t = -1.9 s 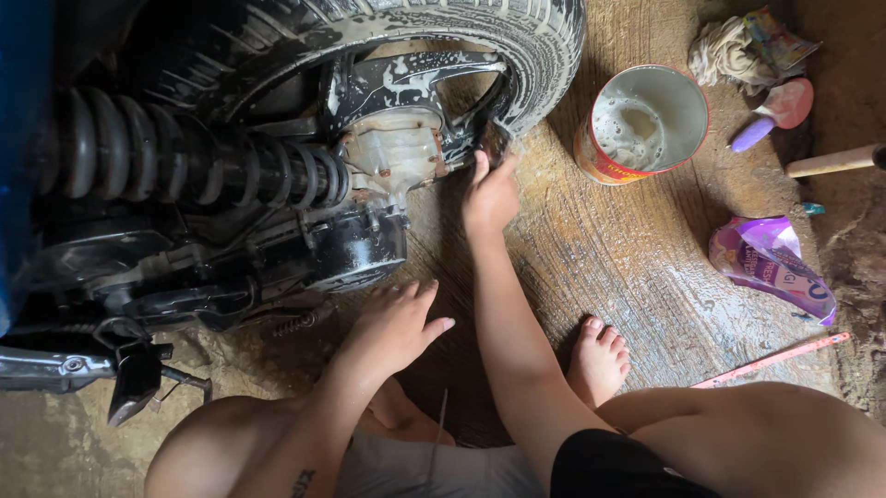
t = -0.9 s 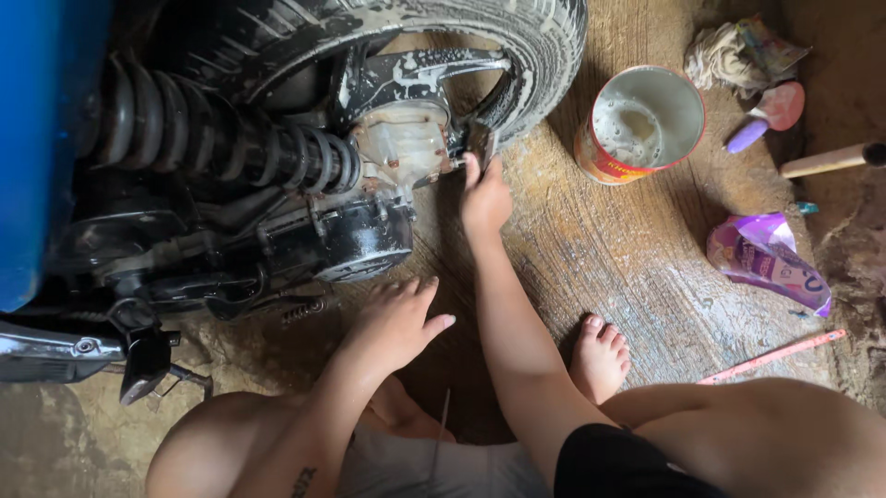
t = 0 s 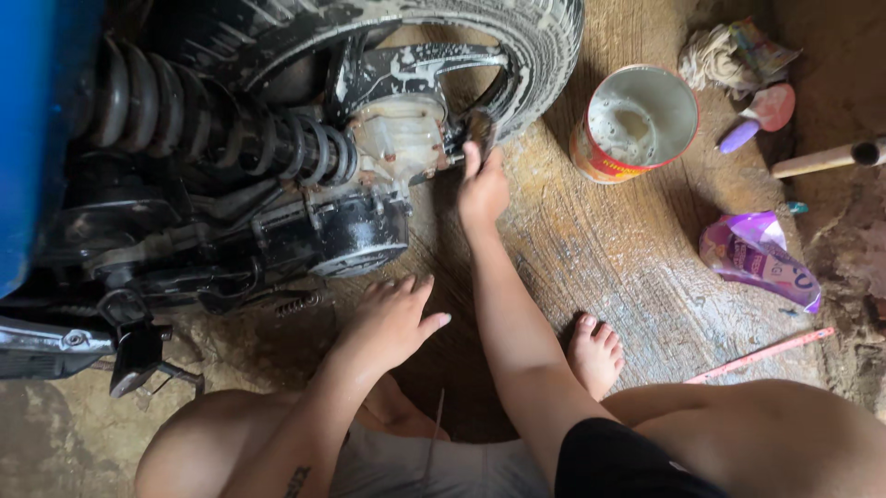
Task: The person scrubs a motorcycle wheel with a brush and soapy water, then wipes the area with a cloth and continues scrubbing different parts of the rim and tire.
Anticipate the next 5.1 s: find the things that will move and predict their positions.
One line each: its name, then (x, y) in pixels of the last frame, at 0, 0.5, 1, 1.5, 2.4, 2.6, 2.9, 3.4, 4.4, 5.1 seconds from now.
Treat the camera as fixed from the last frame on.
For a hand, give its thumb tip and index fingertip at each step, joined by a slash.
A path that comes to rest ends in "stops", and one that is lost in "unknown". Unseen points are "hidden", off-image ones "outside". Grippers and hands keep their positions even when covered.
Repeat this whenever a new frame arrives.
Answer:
wooden scrub brush: (479, 133) (498, 120) (511, 100) (511, 96) (507, 142) (483, 158) (490, 152) (496, 166) (510, 148) (489, 159)
right hand: (468, 141)/(483, 151) (482, 132)/(494, 138) (495, 116)/(506, 122) (494, 114)/(507, 120) (493, 146)/(502, 145) (471, 164)/(477, 170) (475, 152)/(481, 147) (487, 161)/(514, 163) (507, 153)/(539, 154) (482, 154)/(499, 157)

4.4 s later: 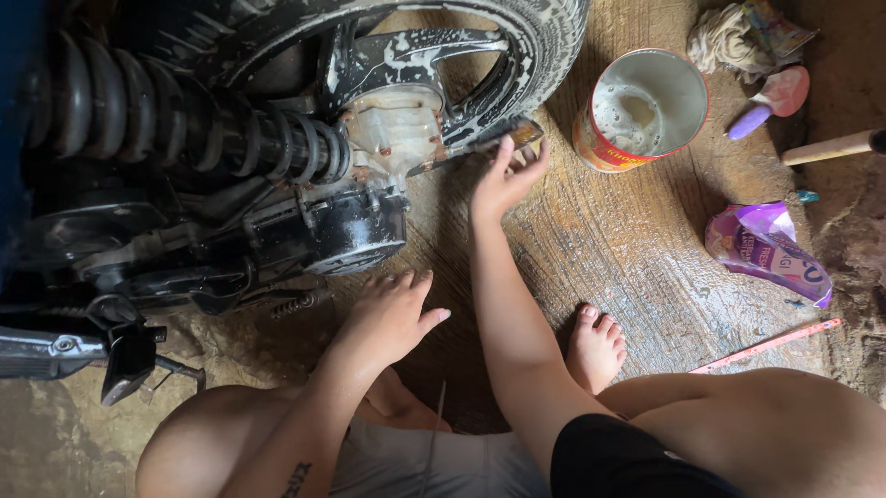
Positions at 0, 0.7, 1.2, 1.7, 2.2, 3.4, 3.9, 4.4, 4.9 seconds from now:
wooden scrub brush: (511, 137) (489, 149) (495, 127) (520, 115) (515, 112) (549, 61) (539, 93) (442, 6) (540, 46)
right hand: (508, 142)/(541, 142) (482, 144)/(499, 146) (482, 117)/(509, 118) (510, 109)/(534, 108) (501, 105)/(530, 103) (532, 73)/(574, 66) (548, 83)/(545, 93) (389, 31)/(477, 3) (512, 44)/(574, 36)

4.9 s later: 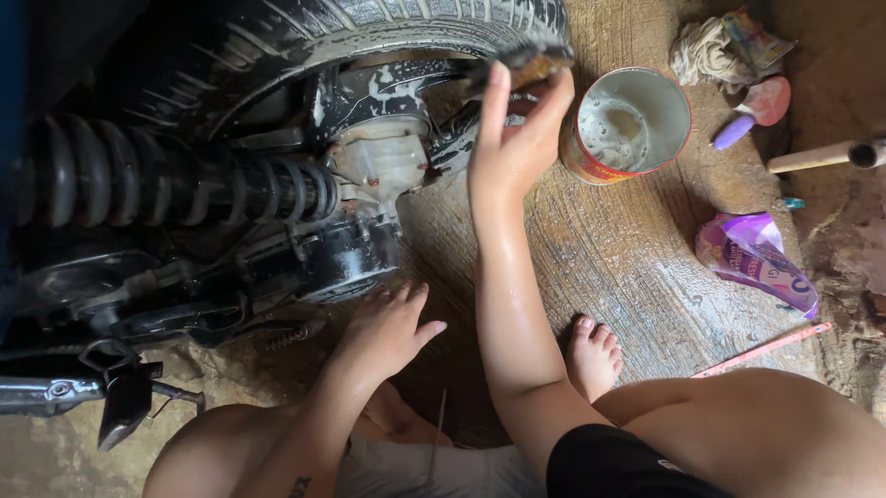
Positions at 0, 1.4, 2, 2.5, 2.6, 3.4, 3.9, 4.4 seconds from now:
wooden scrub brush: (523, 68) (486, 129) (459, 102) (412, 53) (475, 45) (444, 173) (443, 177) (461, 167)
left hand: (441, 323)/(420, 282) (434, 328)/(413, 286) (426, 340)/(405, 298) (426, 335)/(404, 295) (429, 335)/(407, 295) (440, 337)/(420, 292) stops
right hand: (497, 67)/(556, 57) (487, 118)/(502, 122) (407, 17)/(454, 12) (375, 71)/(457, 31) (433, 58)/(511, 33) (437, 168)/(467, 165) (440, 168)/(460, 177) (453, 155)/(471, 166)

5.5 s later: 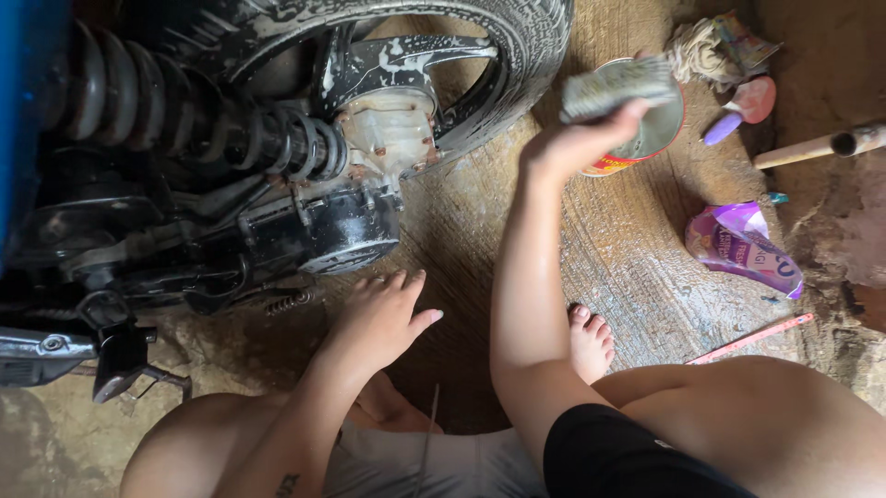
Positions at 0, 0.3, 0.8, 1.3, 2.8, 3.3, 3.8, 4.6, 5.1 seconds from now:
wooden scrub brush: (616, 89) (582, 81) (504, 148) (507, 169) (504, 159) (507, 163) (505, 162) (508, 160) (502, 167)
wet white cloth: hidden hidden hidden hidden (510, 110) (499, 124) (505, 117) (514, 104) (504, 131)
left hand: (436, 312)/(416, 268) (485, 289)/(479, 239) (522, 167)/(515, 169) (520, 189)/(511, 165) (480, 151)/(515, 143) (487, 150)/(518, 142) (484, 149)/(516, 147) (480, 148)/(510, 132) (477, 149)/(506, 125)
right hand: (647, 95)/(624, 63) (624, 66)/(556, 50) (554, 84)/(544, 90) (587, 119)/(588, 125) (485, 72)/(491, 84) (477, 96)/(475, 100) unknown

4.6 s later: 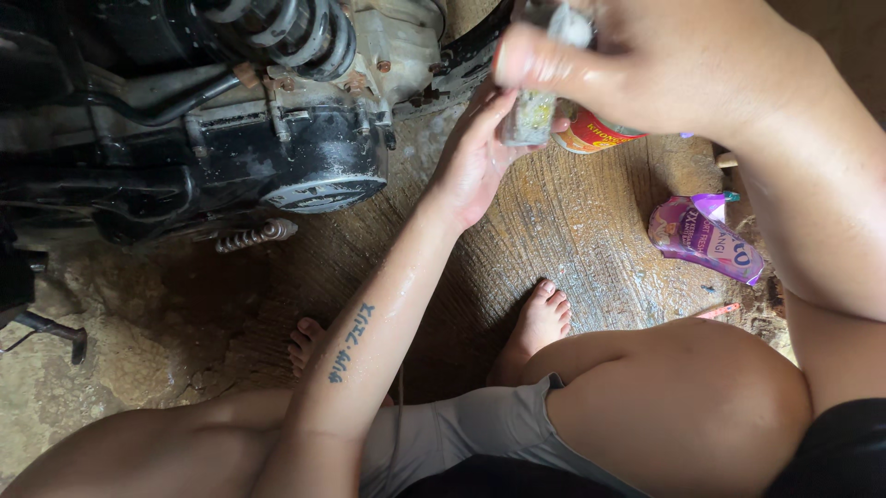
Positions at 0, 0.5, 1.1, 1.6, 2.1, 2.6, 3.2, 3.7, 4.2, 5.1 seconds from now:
wooden scrub brush: (530, 111) (524, 117) (519, 111) (500, 157) (486, 140) (501, 89) (488, 87) (393, 128) (434, 110) (481, 84)
wet white cloth: (569, 30) (544, 68) (559, 72) (589, 81) (607, 87) stops
left hand: (504, 88)/(537, 77) (501, 87)/(535, 66) (538, 103)/(543, 83) (508, 149)/(502, 150) (483, 142)/(485, 139) (402, 145)/(392, 141) (286, 137)/(302, 126) (286, 137)/(306, 125) (270, 127)/(289, 114) (405, 152)/(381, 96)
right hand: (515, 67)/(559, 52) (517, 86)/(547, 61) (534, 66)/(560, 51) (622, 68)/(663, 59) (514, 133)/(507, 154) (513, 108)/(521, 74) (516, 110)/(511, 71) (368, 132)/(400, 125) (422, 98)/(454, 107) (467, 76)/(516, 78)

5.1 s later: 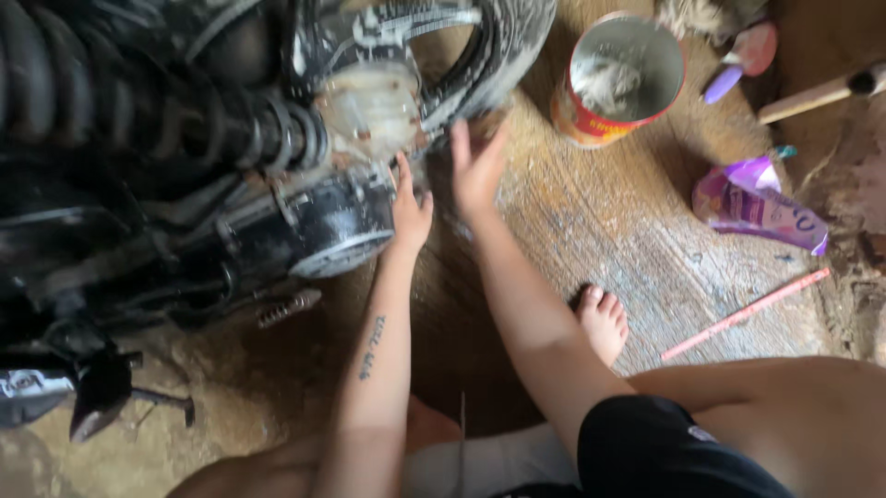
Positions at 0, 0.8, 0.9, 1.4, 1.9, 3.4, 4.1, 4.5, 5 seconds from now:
wooden scrub brush: (478, 122) (527, 56) (522, 55) (527, 58) (532, 49) (516, 54) (436, 146) (486, 106) (506, 99)
left hand: (429, 195)/(394, 154) (424, 200)/(398, 157) (426, 201)/(398, 158) (422, 194)/(386, 157) (419, 198)/(388, 160) (418, 197)/(386, 163) (389, 189)/(379, 159) (383, 193)/(374, 163) (386, 201)/(370, 192)
right hand: (462, 119)/(510, 105) (496, 71)/(541, 60) (493, 68)/(540, 59) (489, 76)/(541, 66) (492, 77)/(551, 61) (479, 74)/(534, 53) (420, 149)/(449, 150) (461, 108)/(489, 105) (472, 103)/(508, 100)

